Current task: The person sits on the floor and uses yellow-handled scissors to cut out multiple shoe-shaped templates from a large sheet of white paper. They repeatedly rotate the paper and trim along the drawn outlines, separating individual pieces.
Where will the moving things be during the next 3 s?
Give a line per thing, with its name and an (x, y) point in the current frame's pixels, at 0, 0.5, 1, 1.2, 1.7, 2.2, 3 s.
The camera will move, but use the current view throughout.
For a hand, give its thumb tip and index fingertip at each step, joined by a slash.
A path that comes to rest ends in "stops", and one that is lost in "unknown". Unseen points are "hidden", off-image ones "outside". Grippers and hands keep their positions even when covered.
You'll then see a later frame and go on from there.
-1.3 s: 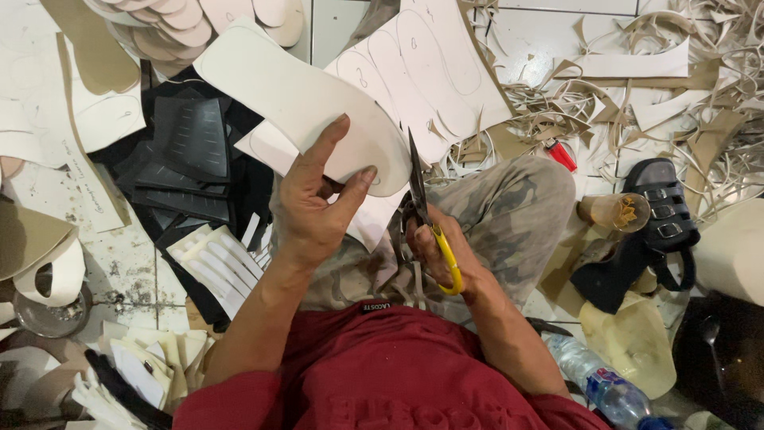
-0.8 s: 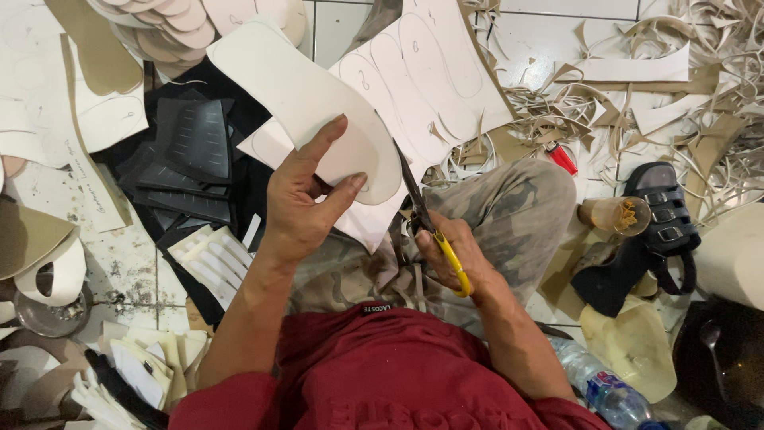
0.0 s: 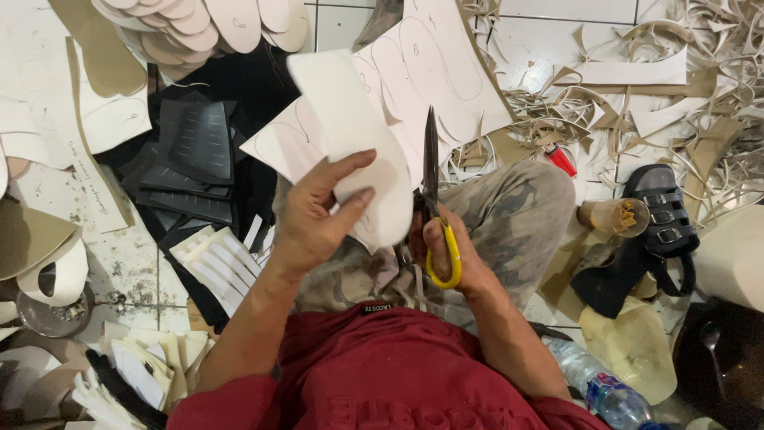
yellow-handled scissors: (433, 210) (420, 227) (417, 237) (416, 239) (416, 242) (418, 239) (420, 225)
white shoe-shaped paper template: (353, 143) (335, 157) (319, 140) (313, 137) (310, 139) (315, 143) (335, 151)
left hand: (372, 194)/(368, 154) (355, 177)/(316, 106) (355, 172)/(314, 109) (352, 167)/(308, 108) (349, 171)/(303, 113) (348, 173)/(309, 109) (350, 171)/(334, 120)
right hand: (431, 219)/(410, 249) (415, 242)/(405, 255) (408, 250)/(408, 246) (409, 251)/(406, 250) (408, 248)/(406, 255) (409, 253)/(419, 253) (409, 234)/(418, 241)

